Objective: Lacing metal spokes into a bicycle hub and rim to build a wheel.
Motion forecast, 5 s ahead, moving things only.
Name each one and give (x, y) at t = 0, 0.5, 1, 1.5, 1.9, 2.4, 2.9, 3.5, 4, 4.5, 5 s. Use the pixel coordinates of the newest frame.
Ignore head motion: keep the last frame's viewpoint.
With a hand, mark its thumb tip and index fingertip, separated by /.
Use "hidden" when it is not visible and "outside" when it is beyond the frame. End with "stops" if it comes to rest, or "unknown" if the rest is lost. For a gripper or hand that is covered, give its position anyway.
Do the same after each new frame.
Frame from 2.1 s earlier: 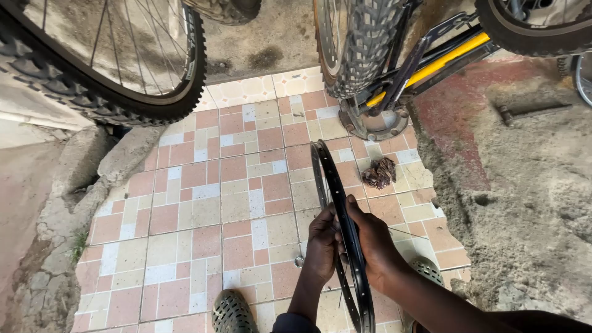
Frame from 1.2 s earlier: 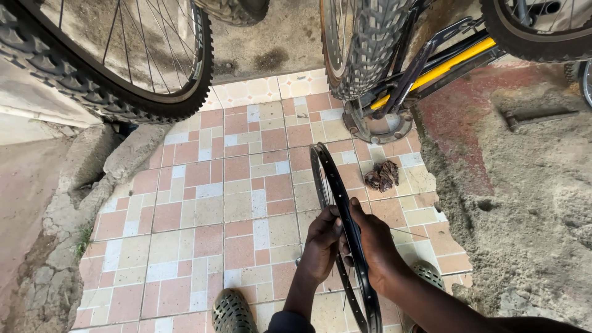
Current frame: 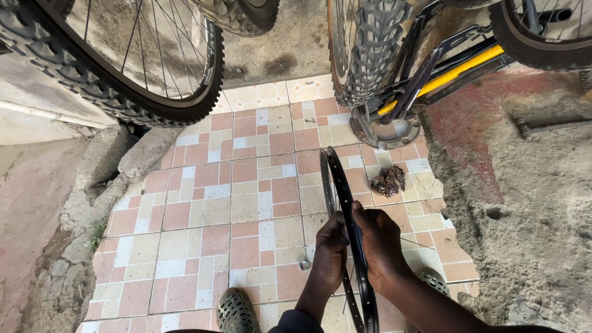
black bicycle wheel rim with hub and spokes: (352, 240) (353, 237) (345, 233) (334, 235) (337, 229) (334, 231) (331, 208) (333, 212) (339, 218) (338, 225) (335, 221)
left hand: (355, 238)/(350, 231) (349, 216)/(348, 222) (339, 224)/(345, 215) (334, 216)/(340, 211) (326, 247)/(319, 237) (310, 276)/(298, 260) (322, 264)/(327, 237) (326, 216)/(329, 216) (316, 207)/(321, 216) (336, 213)/(340, 219) (340, 204)/(344, 204)
right hand: (354, 203)/(365, 225) (354, 197)/(354, 206) (343, 206)/(353, 213) (336, 200)/(342, 203) (343, 190)/(347, 189) (346, 193)/(336, 202) (347, 174)/(344, 196) (344, 178)/(334, 197) (352, 182)/(346, 169) (351, 184)/(345, 161) (341, 185)/(332, 165)

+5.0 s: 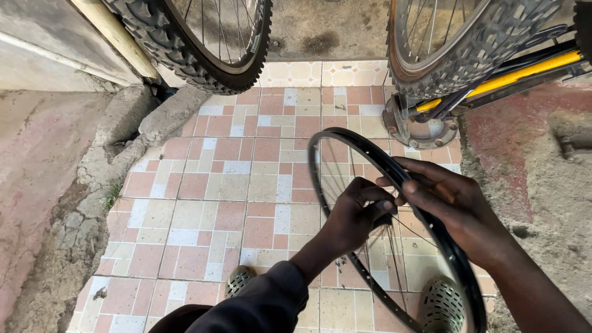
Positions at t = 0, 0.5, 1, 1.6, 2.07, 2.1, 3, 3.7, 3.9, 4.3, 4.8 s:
black bicycle wheel rim with hub and spokes: (387, 224) (349, 192) (360, 184) (341, 186) (360, 198) (363, 201) (355, 221) (352, 222) (356, 225) (354, 225) (358, 232)
left hand: (390, 205)/(395, 206) (346, 155)/(353, 159) (346, 151)/(356, 157) (344, 159)/(354, 167) (343, 159)/(356, 169) (347, 160)/(359, 174) (366, 171)/(376, 186) (363, 190)/(369, 209) (365, 192)/(374, 210) (359, 194)/(363, 211) (369, 196)/(374, 217)
right hand: (408, 188)/(393, 163) (433, 176)/(428, 169) (352, 237)/(361, 215) (422, 179)/(445, 151) (389, 212)/(391, 201) (386, 215)/(388, 202) (346, 243)/(350, 247) (384, 189)/(367, 198) (380, 189)/(395, 177) (363, 223)/(365, 219) (366, 223)/(369, 213)

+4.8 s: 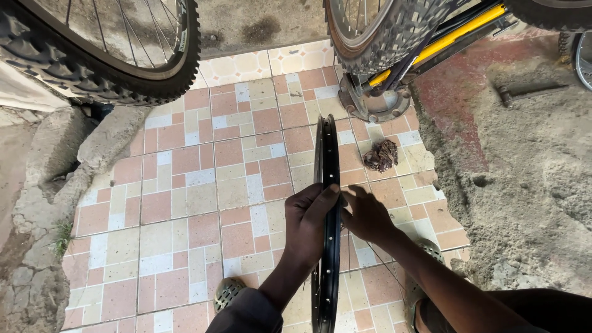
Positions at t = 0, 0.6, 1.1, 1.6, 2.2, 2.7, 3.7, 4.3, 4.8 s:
black bicycle wheel rim with hub and spokes: (329, 224) (319, 210) (324, 206) (326, 202) (323, 207) (322, 208) (321, 201) (314, 202) (309, 210)
left hand: (333, 184)/(343, 205) (297, 165)/(309, 179) (310, 143)/(320, 153) (308, 133)/(322, 147) (313, 142)/(313, 163) (316, 150)/(296, 182) (305, 138)/(301, 159) (299, 143)/(299, 157) (321, 158)/(314, 173)
right hand: (339, 209)/(341, 197) (307, 239)/(309, 232) (305, 241)/(310, 249) (329, 215)/(327, 210) (352, 203)/(355, 198) (326, 227)/(320, 226) (328, 220)/(333, 221) (333, 237)/(317, 215) (334, 229)/(316, 220)

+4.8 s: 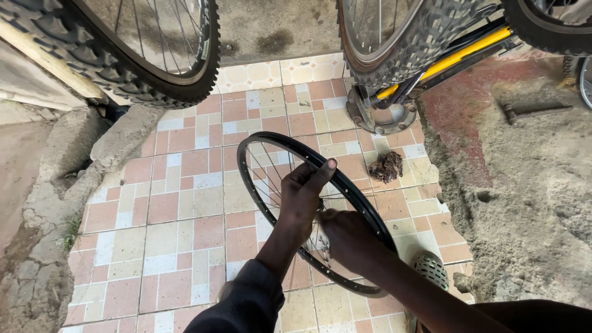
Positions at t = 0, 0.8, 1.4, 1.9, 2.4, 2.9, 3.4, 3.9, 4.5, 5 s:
black bicycle wheel rim with hub and spokes: (319, 215) (334, 243) (338, 243) (340, 232) (347, 244) (346, 223) (347, 230) (323, 230) (321, 211) (312, 206)
left hand: (335, 165)/(327, 179) (323, 202)/(337, 208) (326, 217)/(333, 225) (331, 212)/(334, 223) (346, 220)/(345, 225) (348, 190)/(351, 195) (346, 189)/(351, 200) (301, 183)/(311, 194) (315, 179)/(319, 196) (305, 180)/(309, 197)
right hand: (341, 235)/(324, 226) (343, 232)/(331, 231) (327, 218)/(313, 218) (354, 213)/(346, 203) (357, 201)/(367, 208) (354, 201)/(363, 196) (349, 197)/(359, 172) (440, 157)/(431, 174) (340, 265)/(344, 261) (335, 257)/(336, 255)

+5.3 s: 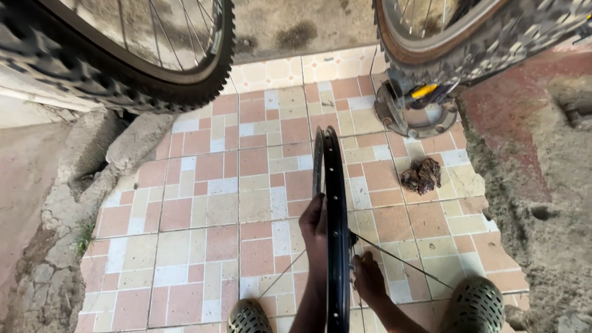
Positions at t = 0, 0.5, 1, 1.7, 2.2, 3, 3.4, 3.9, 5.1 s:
black bicycle wheel rim with hub and spokes: (335, 233) (331, 239) (331, 240) (330, 241) (334, 239) (366, 262) (367, 244) (367, 234) (379, 246)
left hand: (330, 199)/(334, 218) (327, 209)/(331, 227) (327, 212)/(326, 234) (326, 211)/(324, 234) (331, 207)/(330, 230) (368, 211)/(373, 236) (349, 205)/(361, 222) (355, 214)/(367, 218) (390, 216)/(387, 205)
right hand: (356, 256)/(358, 264) (363, 266)/(359, 268) (348, 265)/(346, 261) (347, 271)/(351, 262) (345, 278)/(342, 281) (448, 212)/(442, 219) (438, 201)/(431, 199) (433, 195)/(433, 183) (404, 205)/(388, 199)

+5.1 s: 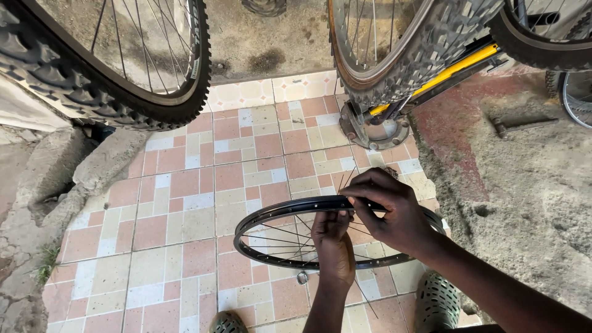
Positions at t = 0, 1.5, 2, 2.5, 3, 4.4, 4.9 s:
black bicycle wheel rim with hub and spokes: (337, 233) (347, 231) (349, 232) (349, 231) (352, 232) (355, 241) (357, 240)
left hand: (347, 211)/(343, 202) (355, 194)/(358, 193) (358, 200)/(362, 196) (363, 200)/(366, 195) (362, 201)/(364, 195) (370, 227)/(371, 215) (370, 228)/(370, 216)
right hand: (351, 196)/(339, 192) (365, 192)/(358, 198) (367, 191)/(354, 195) (368, 189)/(356, 195) (369, 189)/(364, 194) (378, 220)/(369, 218) (379, 219)/(370, 219)

